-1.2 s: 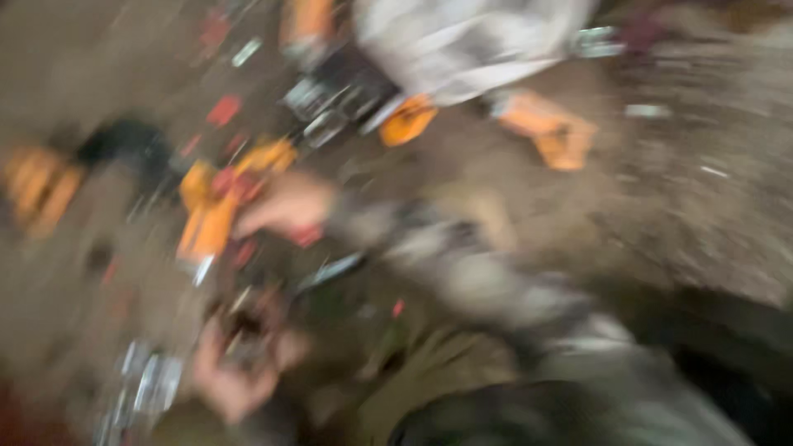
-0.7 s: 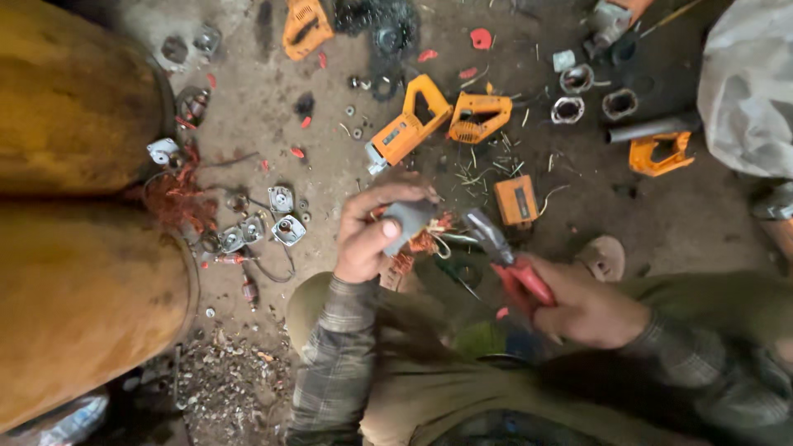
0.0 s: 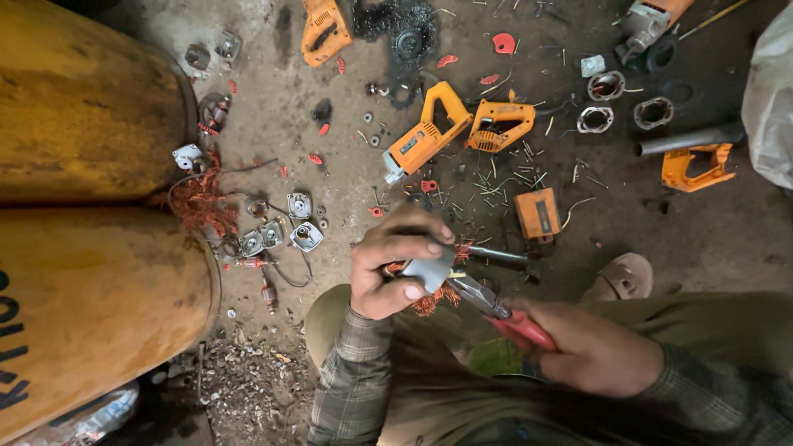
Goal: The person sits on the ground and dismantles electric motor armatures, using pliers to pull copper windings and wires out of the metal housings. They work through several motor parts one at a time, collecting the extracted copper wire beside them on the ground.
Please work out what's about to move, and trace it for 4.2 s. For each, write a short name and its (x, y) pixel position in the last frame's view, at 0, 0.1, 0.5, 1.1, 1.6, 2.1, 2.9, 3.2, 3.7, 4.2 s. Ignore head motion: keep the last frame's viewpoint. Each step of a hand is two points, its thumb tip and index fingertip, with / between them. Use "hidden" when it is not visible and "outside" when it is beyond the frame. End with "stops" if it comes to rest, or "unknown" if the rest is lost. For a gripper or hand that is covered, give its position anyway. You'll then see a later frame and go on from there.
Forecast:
metal motor stator with copper windings: (429, 269) (430, 270) (433, 273) (432, 294) (391, 280) (427, 286) (438, 295) (448, 327) (489, 385) (476, 334)
red-handled pliers: (504, 317) (503, 320) (500, 319) (506, 322) (546, 306) (517, 321) (505, 331) (533, 365) (581, 397) (546, 375)
left hand: (417, 293)/(436, 252) (420, 294)/(436, 251) (430, 298)/(437, 262) (448, 310)/(445, 284) (361, 263)/(391, 247) (412, 279)/(432, 254) (428, 298)/(434, 267) (446, 324)/(456, 301) (483, 387)/(502, 360) (487, 340)/(488, 311)
right hand: (544, 366)/(495, 319) (541, 368)/(490, 325) (536, 376)/(486, 336) (528, 364)/(501, 330) (565, 354)/(557, 325) (549, 369)/(506, 334) (513, 365)/(504, 366) (548, 395)/(534, 390) (612, 433)/(593, 406) (557, 405)/(543, 400)

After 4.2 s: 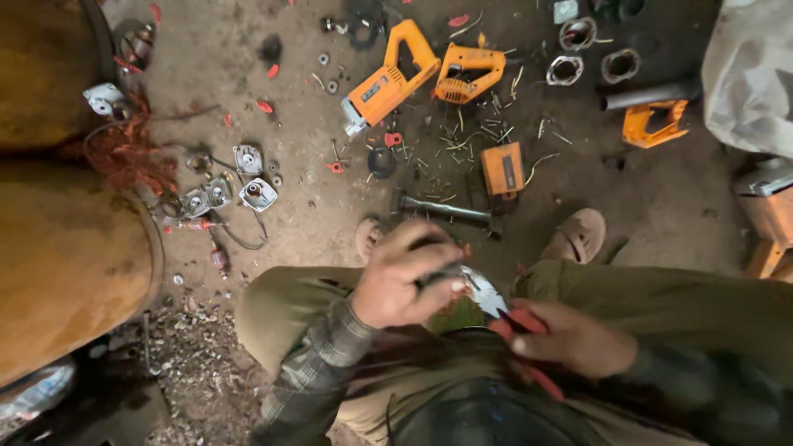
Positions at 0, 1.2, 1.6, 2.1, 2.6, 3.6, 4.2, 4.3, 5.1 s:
metal motor stator with copper windings: (440, 280) (426, 281) (443, 293) (441, 294) (440, 309) (430, 225) (431, 224) (433, 225) (452, 262)
red-handled pliers: (506, 318) (545, 254) (532, 252) (530, 253) (520, 301) (510, 263) (501, 251) (502, 251) (477, 322)
left hand: (450, 285)/(452, 256) (403, 243)/(421, 236) (432, 254)/(443, 250) (435, 255)/(438, 251) (433, 270)/(449, 268) (389, 196)/(402, 189) (392, 206)/(403, 196) (394, 208)/(403, 196) (409, 210)/(458, 220)
right hand: (515, 346)/(502, 342) (553, 273)/(544, 225) (544, 260)/(539, 215) (549, 255)/(543, 213) (525, 331)/(502, 299) (522, 275)/(511, 229) (516, 271)/(504, 223) (516, 273)/(504, 225) (469, 357)/(457, 325)

